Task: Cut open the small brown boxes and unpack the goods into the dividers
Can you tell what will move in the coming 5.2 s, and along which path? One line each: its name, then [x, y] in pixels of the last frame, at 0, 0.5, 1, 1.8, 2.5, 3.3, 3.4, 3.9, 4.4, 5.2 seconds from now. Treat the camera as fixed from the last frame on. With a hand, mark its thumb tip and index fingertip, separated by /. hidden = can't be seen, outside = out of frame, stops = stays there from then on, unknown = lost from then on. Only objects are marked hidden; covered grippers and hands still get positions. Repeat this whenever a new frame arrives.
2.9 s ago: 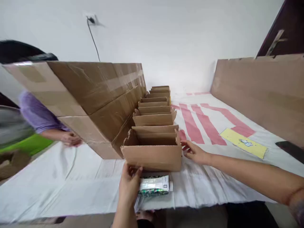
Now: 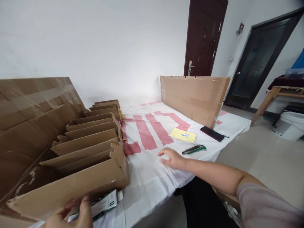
yellow card with blue border: [183, 135] [183, 135] [177, 146] [163, 174] stops
small blue-edged white label: [185, 135] [185, 135] [185, 135] [185, 135] [153, 175] [151, 173] [151, 173] [150, 173] [151, 175] [150, 175]
right hand: [160, 161]/[158, 156] [188, 140]/[191, 131] unknown

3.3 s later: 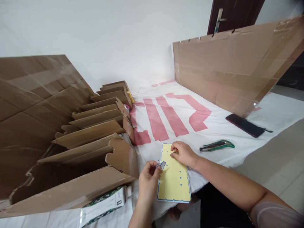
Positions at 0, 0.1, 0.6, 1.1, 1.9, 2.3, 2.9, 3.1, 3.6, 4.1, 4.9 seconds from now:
small blue-edged white label: hidden hidden hidden hidden [165, 166] [168, 154] [169, 156] hidden hidden hidden [168, 157]
right hand: [172, 155]/[171, 152] [173, 154]/[171, 153] [170, 157]/[168, 155] [168, 164]/[167, 165] [167, 166]/[166, 167] [169, 154]/[169, 157] [171, 155]/[166, 156] [166, 164]/[163, 159] [170, 161]/[166, 158] [172, 165]/[167, 166] [171, 168]/[171, 172]

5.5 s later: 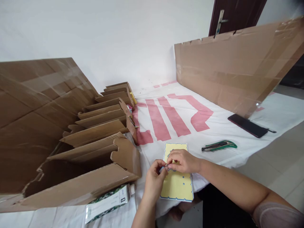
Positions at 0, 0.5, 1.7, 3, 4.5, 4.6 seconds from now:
small blue-edged white label: hidden [178, 156] [179, 163] stops
left hand: [168, 166]/[165, 166] [166, 167]/[165, 165] [165, 168]/[168, 169] [167, 173]/[171, 176] [166, 180]/[168, 178] [167, 183]/[168, 182]
right hand: [168, 167]/[168, 166] [180, 161]/[180, 160] [175, 152]/[172, 153] [175, 155]/[169, 159] [179, 149]/[172, 151] [178, 148]/[172, 150]

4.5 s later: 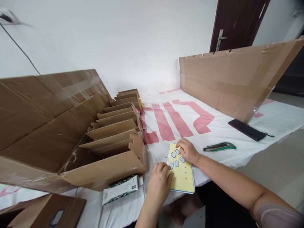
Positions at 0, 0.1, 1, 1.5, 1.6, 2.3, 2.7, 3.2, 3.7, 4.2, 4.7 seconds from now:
small blue-edged white label: [173, 155] [173, 155] [175, 155] [176, 154] [176, 154] [177, 152] [181, 156] hidden hidden hidden hidden
left hand: [171, 173]/[173, 172] [172, 176]/[172, 175] [180, 191]/[180, 189] [175, 180]/[177, 184] [172, 176]/[174, 179] [172, 173]/[174, 174] [172, 173]/[174, 174] [171, 172]/[173, 172] [170, 172]/[173, 171] [168, 175]/[168, 168] [167, 173]/[165, 173]
right hand: [182, 147]/[177, 149] [182, 146]/[177, 148] [176, 155]/[173, 155] [177, 160]/[172, 160] [178, 162]/[172, 162] [179, 150]/[175, 151] [183, 156]/[179, 154] [185, 158]/[182, 159] [175, 164]/[172, 164] [174, 166]/[170, 165] [173, 170]/[169, 168]

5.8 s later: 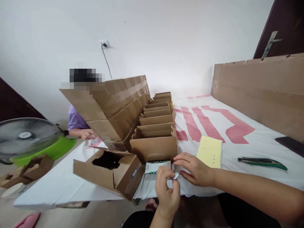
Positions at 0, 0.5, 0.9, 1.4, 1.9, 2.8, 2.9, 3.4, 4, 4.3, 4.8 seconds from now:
small brown cardboard box: [114, 172] [116, 171] [116, 170] [117, 171] [153, 203] [196, 193] [195, 193] [195, 195] [193, 192] [189, 185] [197, 180]
small blue-edged white label: [175, 177] [111, 198] [115, 187] [85, 204] [58, 225] [98, 174] [100, 172] [110, 158] [112, 159] [115, 157] [115, 157]
left hand: [173, 178]/[175, 179] [115, 195]/[111, 201] [114, 189]/[113, 190] [80, 206]/[73, 217] [63, 223]/outside [113, 152]/[110, 154] [115, 152]/[111, 153] [112, 157]/[109, 157] [113, 156]/[111, 156] [152, 155]/[151, 153] [187, 178]/[184, 173]
right hand: [181, 172]/[174, 166] [117, 175]/[118, 151] [112, 176]/[116, 172] [100, 200]/[103, 167] outside/[138, 205] [230, 216]/[199, 185] [229, 215]/[199, 184] [235, 219]/[197, 185] [234, 215]/[195, 182] [231, 199]/[196, 172] [245, 175]/[230, 163]

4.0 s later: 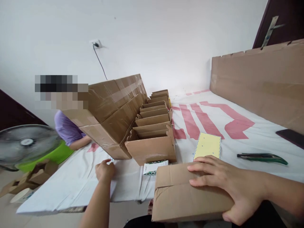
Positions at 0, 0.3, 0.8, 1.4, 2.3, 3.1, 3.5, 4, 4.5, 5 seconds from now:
small brown cardboard box: [192, 192] [190, 186] [199, 182] [202, 180] [200, 183] [200, 179] [199, 181] [196, 177] [199, 179] [207, 182]
green utility knife: [263, 158] [263, 158] [263, 158] [249, 155] [207, 148] [275, 161] stops
left hand: [111, 159]/[109, 159] [145, 159]/[145, 157] [182, 182]/[180, 175] [186, 178]/[181, 165] [184, 174]/[182, 163] [183, 176]/[181, 166] [183, 174]/[180, 165] [183, 171]/[180, 163] [167, 163]/[167, 152] [200, 211]/[197, 176]
right hand: [231, 218]/[191, 185] [229, 201]/[192, 174] [243, 176]/[228, 163] [255, 159]/[244, 154] [198, 161]/[191, 159] [242, 151]/[236, 148] [211, 161]/[210, 161] [264, 171]/[260, 172] [271, 165]/[264, 159] [250, 224]/[227, 192]

